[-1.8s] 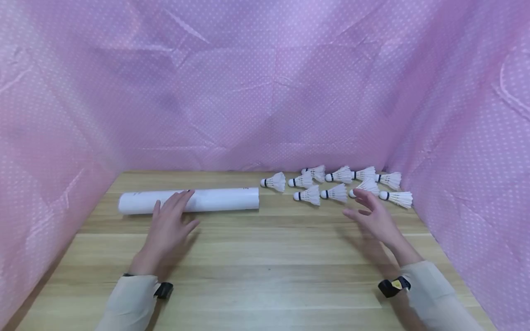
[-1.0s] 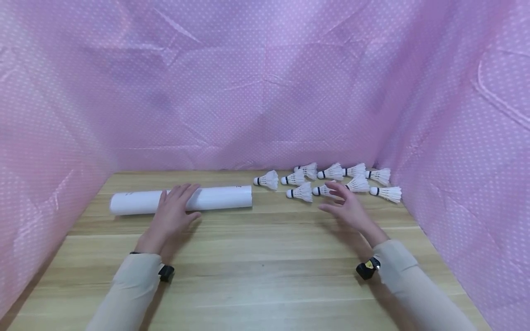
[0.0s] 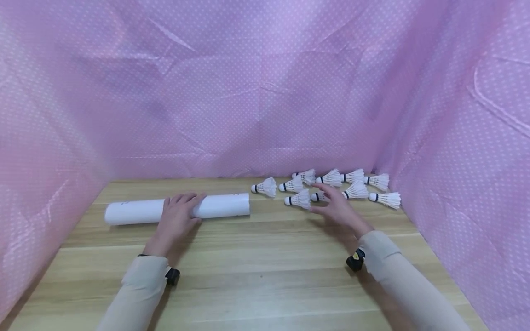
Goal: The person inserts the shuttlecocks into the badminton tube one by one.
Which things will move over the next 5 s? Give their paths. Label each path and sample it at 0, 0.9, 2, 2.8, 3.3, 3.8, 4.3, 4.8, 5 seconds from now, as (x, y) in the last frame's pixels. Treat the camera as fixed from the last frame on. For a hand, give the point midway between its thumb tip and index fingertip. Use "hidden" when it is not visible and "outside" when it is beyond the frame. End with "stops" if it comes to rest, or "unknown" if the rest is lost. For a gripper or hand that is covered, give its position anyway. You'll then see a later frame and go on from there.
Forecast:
white badminton tube: (177, 209) hidden (179, 209) (186, 211) (190, 214) (198, 216) (201, 216) stops
white feather shuttlecock: (299, 200) (297, 200) (293, 204) (294, 203) (287, 210) (279, 213) stops
right hand: (308, 197) (302, 200) (299, 205) (303, 205) (296, 211) (285, 212) (279, 214) stops

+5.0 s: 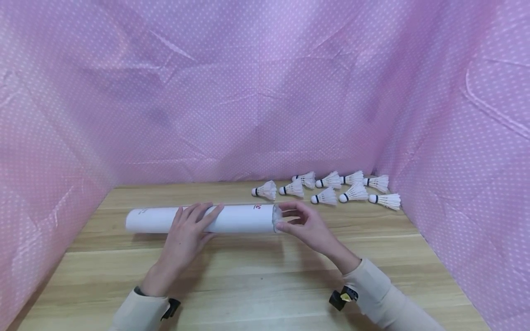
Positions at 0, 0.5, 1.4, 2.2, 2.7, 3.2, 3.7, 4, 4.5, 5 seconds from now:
white badminton tube: (202, 219) (201, 219) hidden (196, 219) (196, 221) (190, 223) (185, 226) stops
white feather shuttlecock: (277, 218) (276, 216) (276, 215) (273, 216) (272, 217) (266, 218) (261, 218) stops
white feather shuttlecock: (325, 197) (325, 197) (325, 197) (325, 197) (325, 197) (325, 197) (325, 197) (327, 198) (322, 202) (313, 205)
right hand: (276, 218) (274, 217) (274, 217) (267, 221) (271, 222) (297, 208) (323, 198) (327, 199) (326, 200) (317, 204)

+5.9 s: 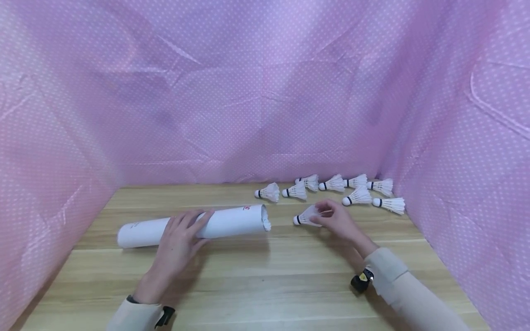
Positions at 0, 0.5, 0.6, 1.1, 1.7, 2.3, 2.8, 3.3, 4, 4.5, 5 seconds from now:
white badminton tube: (192, 226) (194, 226) (195, 225) (196, 225) (201, 225) stops
white feather shuttlecock: (308, 217) (302, 218) (301, 217) (297, 212) (287, 217) (283, 222) (282, 223) (282, 223) (282, 223) stops
left hand: (206, 229) (209, 229) (209, 228) (212, 227) (216, 227) (219, 227) unknown
right hand: (312, 214) (308, 214) (308, 213) (305, 210) (293, 214) (286, 218) (286, 218) (283, 217) (278, 217) stops

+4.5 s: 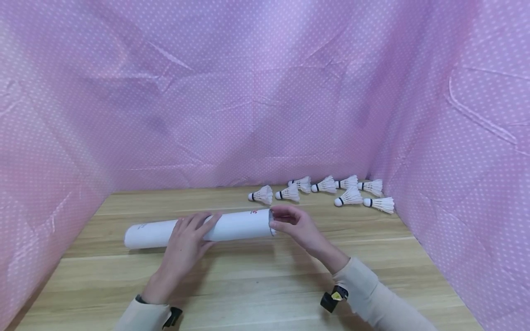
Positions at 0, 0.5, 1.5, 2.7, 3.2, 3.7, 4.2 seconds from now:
right hand: (269, 218) (267, 218) (271, 217) (327, 199) (345, 192) (350, 191) (352, 196)

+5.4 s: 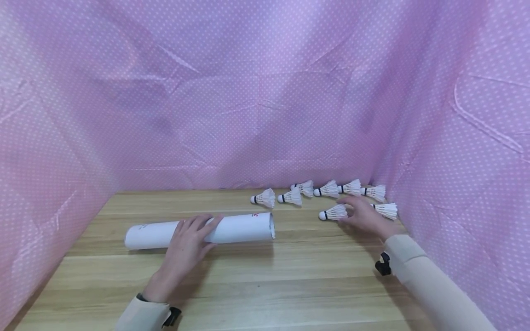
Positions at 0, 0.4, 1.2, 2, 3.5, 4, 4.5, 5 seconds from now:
white feather shuttlecock: (335, 213) (325, 215) (306, 219) (291, 222) (281, 227) (281, 226) (278, 227) (275, 226)
right hand: (338, 213) (329, 214) (312, 219) (295, 223) (283, 227) (280, 226) (278, 226) (274, 226)

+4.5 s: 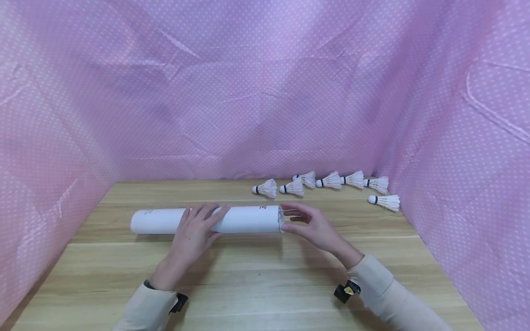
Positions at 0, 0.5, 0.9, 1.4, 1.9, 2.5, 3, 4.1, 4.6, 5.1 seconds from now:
white badminton tube: (205, 220) (203, 219) (202, 218) (198, 218) (191, 219) stops
white feather shuttlecock: (281, 219) (279, 218) (278, 219) (274, 218) (268, 218) stops
left hand: (222, 222) (221, 222) (220, 221) (216, 220) (210, 222) stops
right hand: (280, 217) (276, 217) (275, 216) (272, 216) (270, 209) (268, 191) (267, 186) (265, 192) stops

